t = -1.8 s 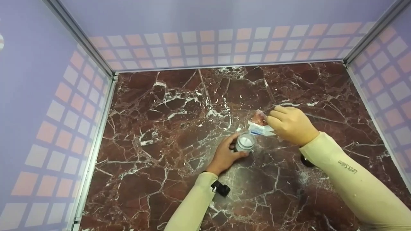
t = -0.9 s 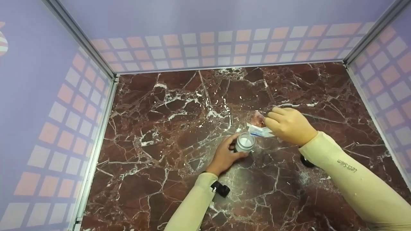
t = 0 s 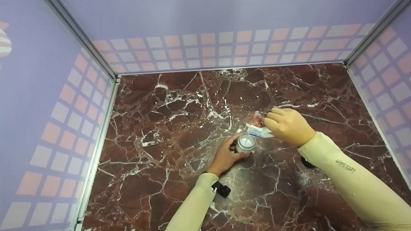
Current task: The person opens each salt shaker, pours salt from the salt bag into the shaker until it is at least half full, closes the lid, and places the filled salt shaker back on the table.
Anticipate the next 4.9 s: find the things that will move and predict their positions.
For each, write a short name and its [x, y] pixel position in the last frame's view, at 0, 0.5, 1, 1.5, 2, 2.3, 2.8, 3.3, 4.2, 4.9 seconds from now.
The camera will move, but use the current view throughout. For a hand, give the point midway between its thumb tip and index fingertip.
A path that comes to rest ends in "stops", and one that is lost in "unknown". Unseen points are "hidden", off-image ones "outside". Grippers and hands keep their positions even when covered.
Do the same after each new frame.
white and blue salt bag: [258, 128] [257, 127] [257, 126] [257, 126] [257, 127] [261, 128] [266, 131] [269, 137] [279, 128] [267, 113]
right hand: [269, 118] [267, 117] [266, 116] [265, 116] [265, 116] [273, 119] [275, 125] [281, 133] [289, 125] [276, 110]

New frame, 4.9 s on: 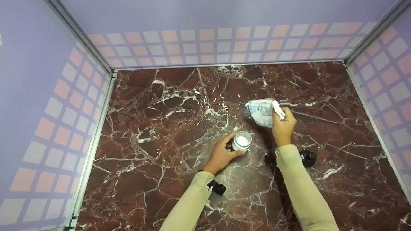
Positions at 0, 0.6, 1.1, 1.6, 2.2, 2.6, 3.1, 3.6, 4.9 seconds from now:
white and blue salt bag: [263, 112] [277, 131] [277, 133] [277, 135] stops
black salt shaker lid: [308, 158] [308, 158] hidden hidden [308, 161] [309, 163] [274, 160] [245, 147] [246, 145]
right hand: [273, 108] [293, 123] [292, 125] [289, 132] [307, 147] [305, 152] [268, 147] [240, 133] [240, 134]

